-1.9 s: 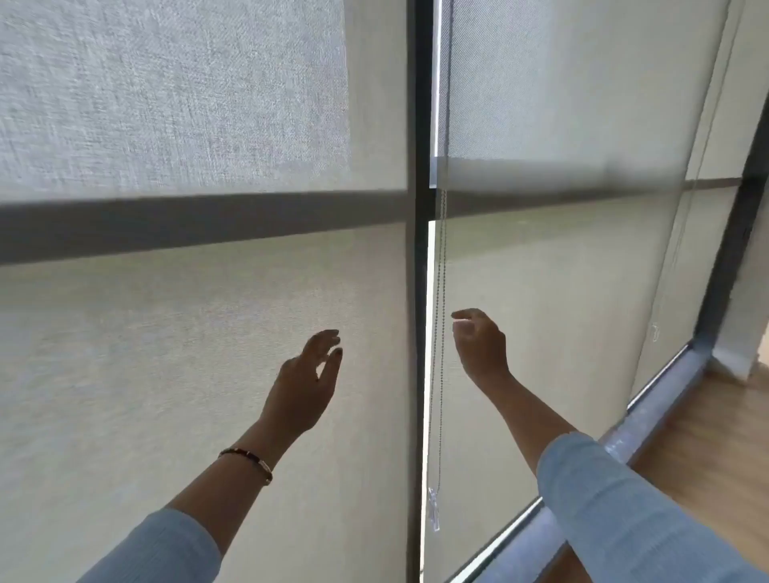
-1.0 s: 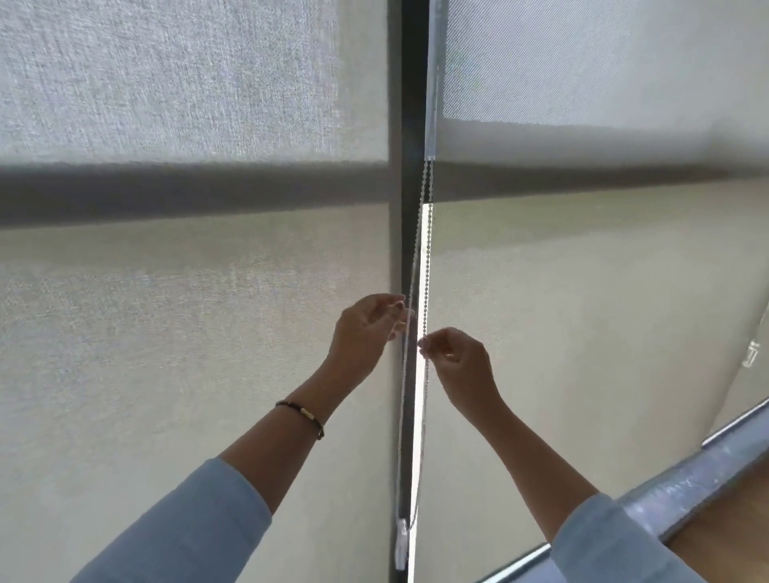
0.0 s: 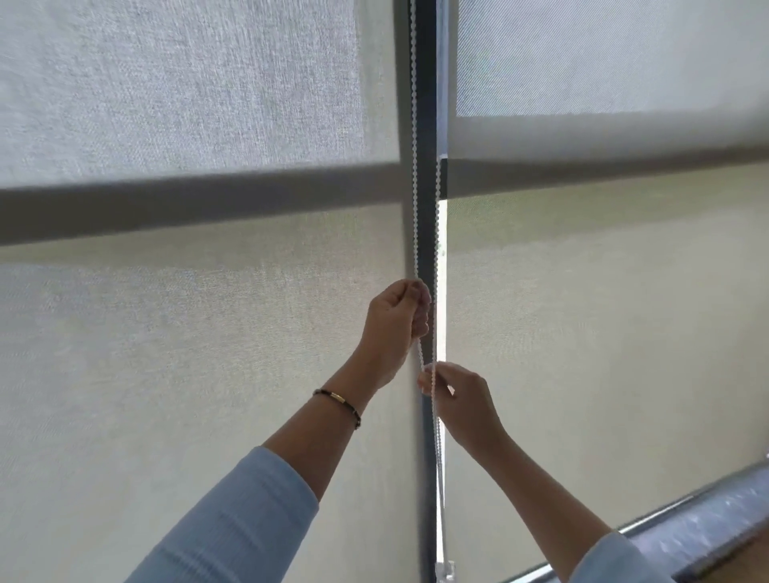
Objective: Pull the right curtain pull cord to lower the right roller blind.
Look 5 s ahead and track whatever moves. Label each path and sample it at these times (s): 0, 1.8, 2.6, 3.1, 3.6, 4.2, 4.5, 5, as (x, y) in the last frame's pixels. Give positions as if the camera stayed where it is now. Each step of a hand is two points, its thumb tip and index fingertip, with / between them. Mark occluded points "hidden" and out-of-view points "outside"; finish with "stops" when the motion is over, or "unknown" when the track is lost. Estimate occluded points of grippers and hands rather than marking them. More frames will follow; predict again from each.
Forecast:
white beaded pull cord: (428, 313) hidden (421, 248) (432, 214) (398, 257) (396, 271) (430, 263) (427, 254)
beige fabric roller blind: (202, 288) hidden (154, 232) (162, 244) (159, 251) (148, 237) (144, 230) (143, 195)

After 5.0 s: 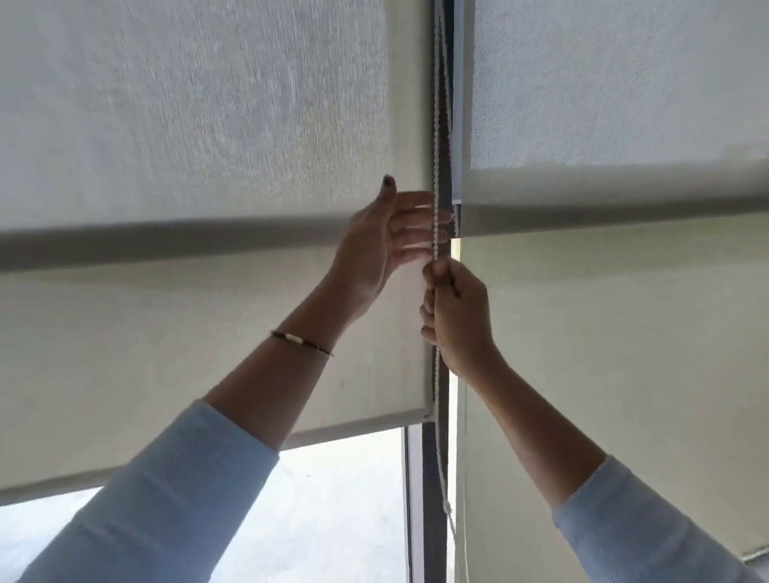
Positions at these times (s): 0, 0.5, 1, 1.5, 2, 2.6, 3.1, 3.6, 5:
white beaded pull cord: (436, 282) (414, 288) (409, 286) (392, 309) (370, 282) (401, 268) (418, 274) (432, 279) (440, 286)
beige fabric roller blind: (214, 228) (211, 204) (207, 186) (202, 171) (194, 150) (187, 139) (168, 125) (166, 120) (153, 110)
left hand: (382, 186)/(434, 208) (402, 71)/(440, 114) (395, 97)/(385, 154) (359, 196)/(358, 251) (359, 282)/(356, 335) (390, 310)/(379, 363) (403, 335)/(387, 385) (420, 341)/(402, 392) (422, 377)/(403, 424)
right hand: (434, 272)/(428, 290) (416, 374)/(412, 397) (412, 447)/(407, 459) (409, 471)/(405, 493) (432, 345)/(412, 357) (395, 113)/(368, 122) (403, 152)/(398, 154) (421, 150)/(420, 154) (423, 181)/(421, 195)

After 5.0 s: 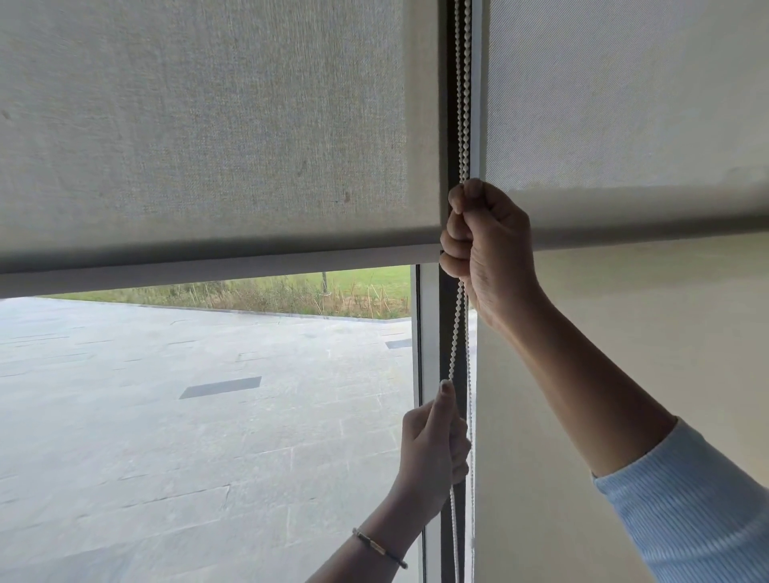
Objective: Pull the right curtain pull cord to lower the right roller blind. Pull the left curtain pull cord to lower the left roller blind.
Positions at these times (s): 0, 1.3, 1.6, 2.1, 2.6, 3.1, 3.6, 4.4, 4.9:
left hand: (452, 387)/(435, 433) (444, 385)/(433, 435) (381, 375)/(405, 353) (208, 389)/(160, 340) outside unknown
right hand: (455, 201)/(457, 213) (448, 208)/(439, 220) (455, 235)/(461, 198) (274, 340)/(291, 291) outside outside outside unknown

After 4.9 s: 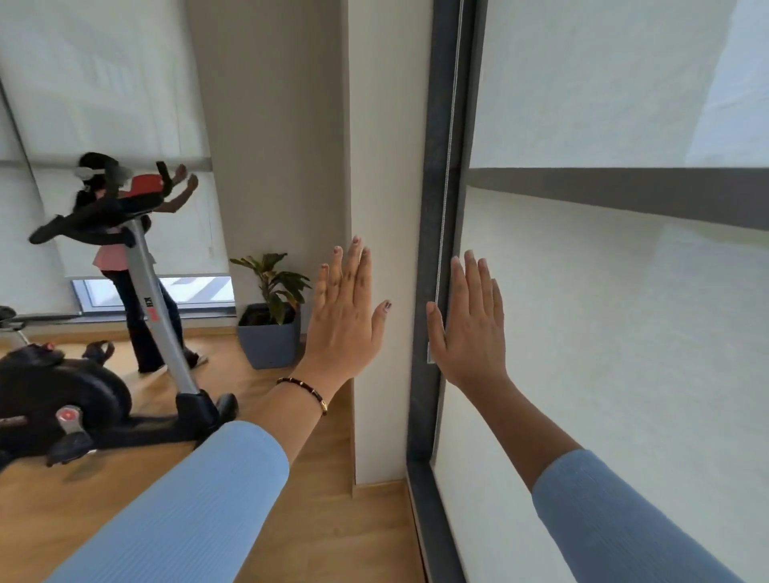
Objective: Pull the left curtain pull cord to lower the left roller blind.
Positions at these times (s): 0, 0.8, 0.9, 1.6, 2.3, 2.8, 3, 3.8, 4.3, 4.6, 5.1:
white beaded pull cord: (446, 186) (446, 186) (446, 186) (432, 215) (413, 214) (405, 216) (400, 217) (404, 225) (425, 219) (423, 220) (406, 206)
beige fabric roller blind: (613, 288) (613, 288) (613, 288) (613, 288) (613, 288) (613, 288) (613, 288) (435, 223) (440, 220) (464, 232) (415, 205)
left hand: (383, 299)/(361, 251) (402, 223)/(396, 198) (406, 221)/(400, 196) (420, 213)/(424, 210) (413, 171)/(413, 177) (403, 179)/(406, 189) (404, 182)/(405, 193) (399, 191)/(394, 207) (404, 165)/(410, 160) (408, 129)/(409, 141) (397, 155)/(391, 175)
right hand: (433, 301)/(457, 260) (429, 222)/(442, 205) (436, 221)/(447, 205) (435, 221)/(429, 222) (411, 237)/(400, 241) (404, 237)/(394, 238) (407, 231)/(403, 232) (438, 197)/(432, 198) (420, 228)/(408, 233) (409, 277)/(393, 270) (408, 298)/(404, 293)

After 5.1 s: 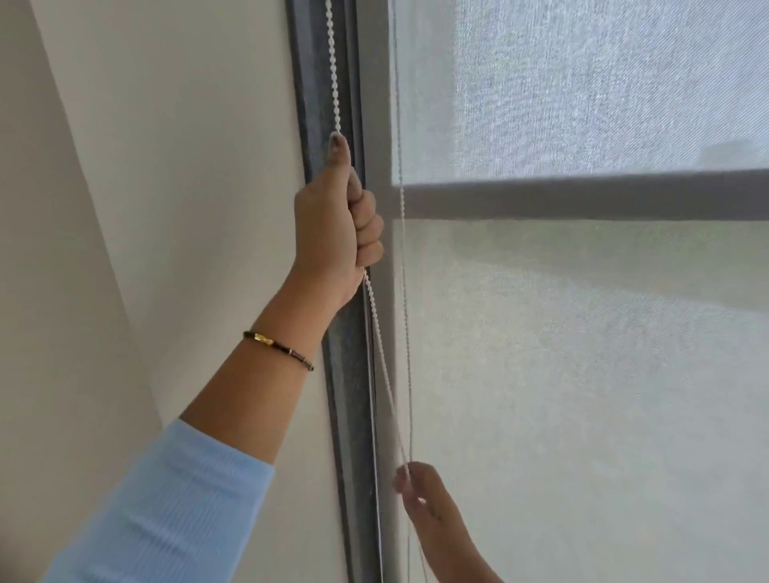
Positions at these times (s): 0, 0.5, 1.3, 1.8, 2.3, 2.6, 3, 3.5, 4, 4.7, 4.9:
white beaded pull cord: (369, 288) (372, 290) (384, 290) (360, 281) (368, 291) (408, 299) (395, 296) (404, 299) (398, 299) (371, 293) (366, 288)
beige fabric roller blind: (580, 288) (566, 282) (571, 297) (598, 291) (598, 295) (600, 305) (617, 278) (616, 264) (591, 252) (577, 200) (573, 190)
left hand: (338, 141)/(340, 206) (350, 162)/(349, 227) (332, 249)/(401, 275) unknown
right hand: (401, 489)/(396, 489) (408, 219)/(361, 234) (392, 164)/(377, 155) (370, 316)/(364, 334) (372, 454)/(370, 468) (378, 367)/(345, 334) (410, 120)/(363, 137) (395, 171)/(383, 174) (399, 281)/(386, 307) (392, 460)/(384, 477) (388, 449)/(364, 453)

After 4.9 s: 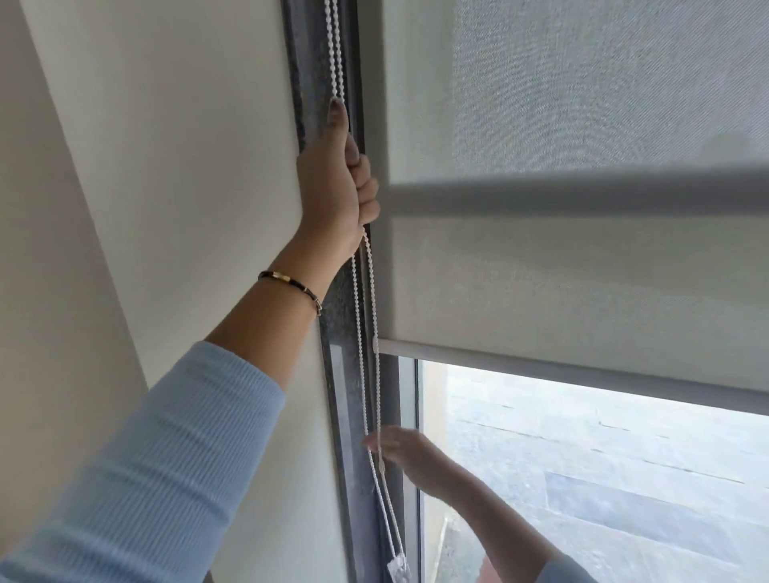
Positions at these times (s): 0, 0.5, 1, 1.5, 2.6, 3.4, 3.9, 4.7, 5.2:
white beaded pull cord: (367, 288) (374, 288) (377, 293) (378, 286) (376, 264) (371, 281) (370, 287) stops
beige fabric roller blind: (574, 190) (590, 158) (606, 127) (620, 111) (635, 79) (644, 78) (650, 70) (662, 59) (658, 62)
left hand: (340, 105)/(340, 165) (367, 224)/(371, 276) (391, 316)/(385, 369) (339, 125)/(412, 157) (345, 14)/(345, 84) (336, 43)/(336, 120) (331, 55)/(331, 136) (342, 70)/(333, 146) (339, 64)/(330, 132)
right hand: (390, 449)/(366, 452) (384, 161)/(350, 170) (373, 186)/(366, 215) (386, 248)/(380, 275) (386, 309)/(382, 331) (383, 337)/(383, 353) (382, 343)/(378, 364) (382, 349)/(380, 376) (356, 319)/(358, 307)

